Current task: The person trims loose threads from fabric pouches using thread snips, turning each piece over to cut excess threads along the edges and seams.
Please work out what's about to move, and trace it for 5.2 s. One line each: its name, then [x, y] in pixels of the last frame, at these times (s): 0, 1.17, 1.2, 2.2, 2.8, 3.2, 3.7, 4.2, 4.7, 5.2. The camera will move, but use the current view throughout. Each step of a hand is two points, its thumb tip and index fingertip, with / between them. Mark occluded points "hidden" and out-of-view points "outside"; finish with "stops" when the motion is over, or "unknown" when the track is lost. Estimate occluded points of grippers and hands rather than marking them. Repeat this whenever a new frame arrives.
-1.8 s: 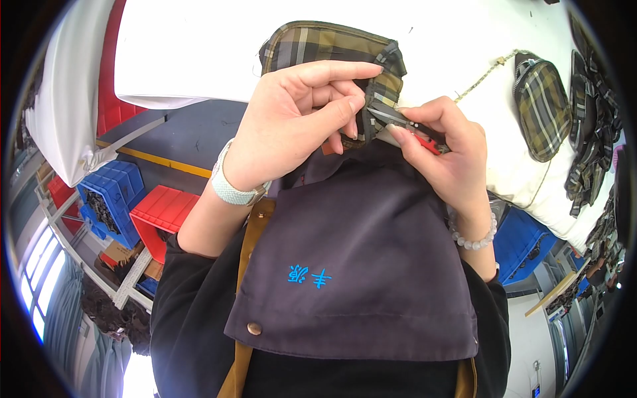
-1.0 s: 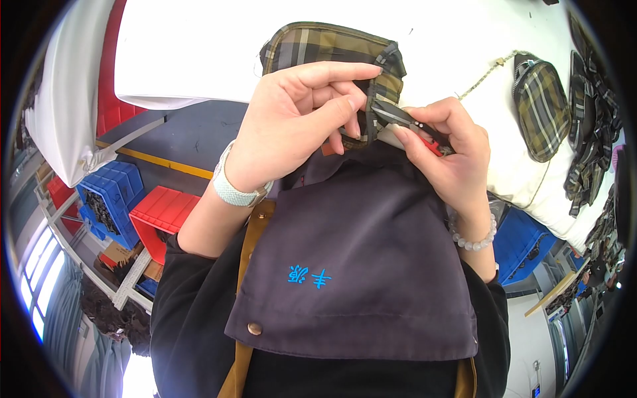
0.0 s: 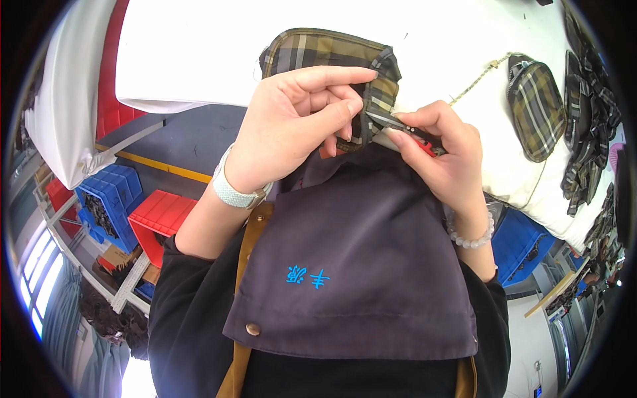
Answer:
olive plaid zippered pouch: hidden [334, 79] [334, 79] [328, 86] [389, 65] [389, 68] [392, 83] [371, 62] [391, 76] [428, 93]
red-handled thread snips: [408, 131] [413, 128] [412, 128] [397, 125] [473, 86] [473, 91] [485, 94] [512, 86] [431, 92] [435, 84]
right hand: [390, 134]/[403, 122] [397, 132]/[411, 114] [396, 132]/[410, 114] [378, 122]/[400, 100] [454, 73]/[464, 61] [454, 79]/[464, 65] [463, 79]/[476, 72] [496, 80]/[506, 71] [422, 95]/[433, 64] [423, 87]/[429, 69]

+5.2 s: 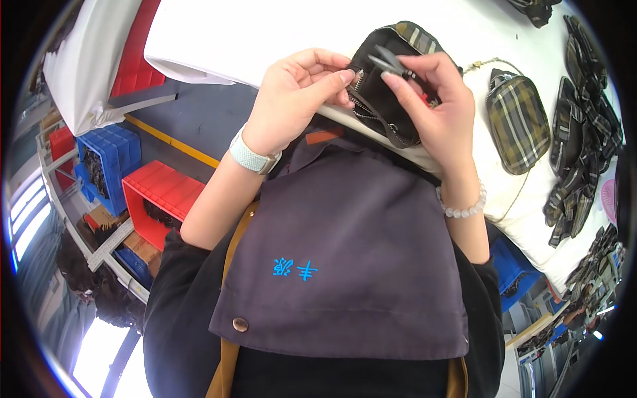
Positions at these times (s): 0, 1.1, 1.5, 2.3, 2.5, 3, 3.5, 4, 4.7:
red-handled thread snips: [405, 76] [393, 73] [388, 82] [393, 76] [393, 75] [393, 74] [391, 79] [420, 63] [422, 70]
left hand: [349, 75]/[353, 66] [347, 68]/[355, 60] [350, 67]/[356, 58] [355, 71]/[349, 59] [354, 66]/[349, 57] [351, 65]/[349, 60] [351, 74]/[354, 63] [368, 88]/[372, 86] [370, 80]/[370, 87]
right hand: [393, 76]/[402, 63] [379, 82]/[391, 70] [378, 84]/[389, 73] [382, 80]/[392, 70] [381, 80]/[392, 70] [380, 77]/[392, 70] [380, 85]/[391, 73] [393, 64]/[407, 58] [398, 69]/[410, 59]

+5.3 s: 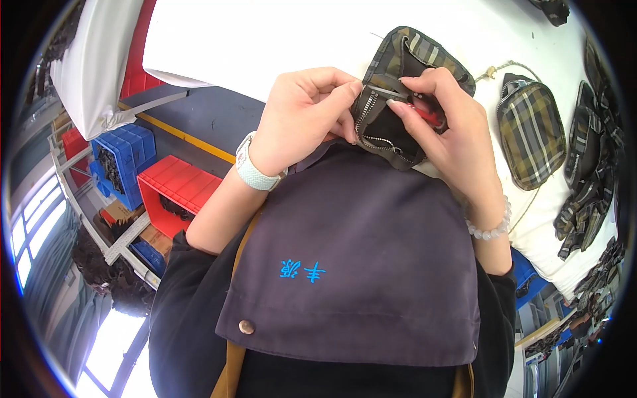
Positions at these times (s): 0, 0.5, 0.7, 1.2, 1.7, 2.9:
olive plaid zippered pouch: [406, 97] [406, 99] [406, 100] [397, 92] [378, 46] [379, 46]
red-handled thread snips: [410, 99] [415, 96] [416, 92] [476, 91] [442, 78] [436, 79]
left hand: [356, 86]/[364, 96] [365, 88]/[367, 101] [360, 84]/[369, 99] [356, 67]/[360, 77] [382, 88]/[380, 56] [379, 69]/[373, 75]
right hand: [399, 105]/[412, 84] [398, 101]/[415, 80] [401, 100]/[418, 73] [447, 78]/[457, 60] [440, 81]/[433, 56] [415, 84]/[431, 62]

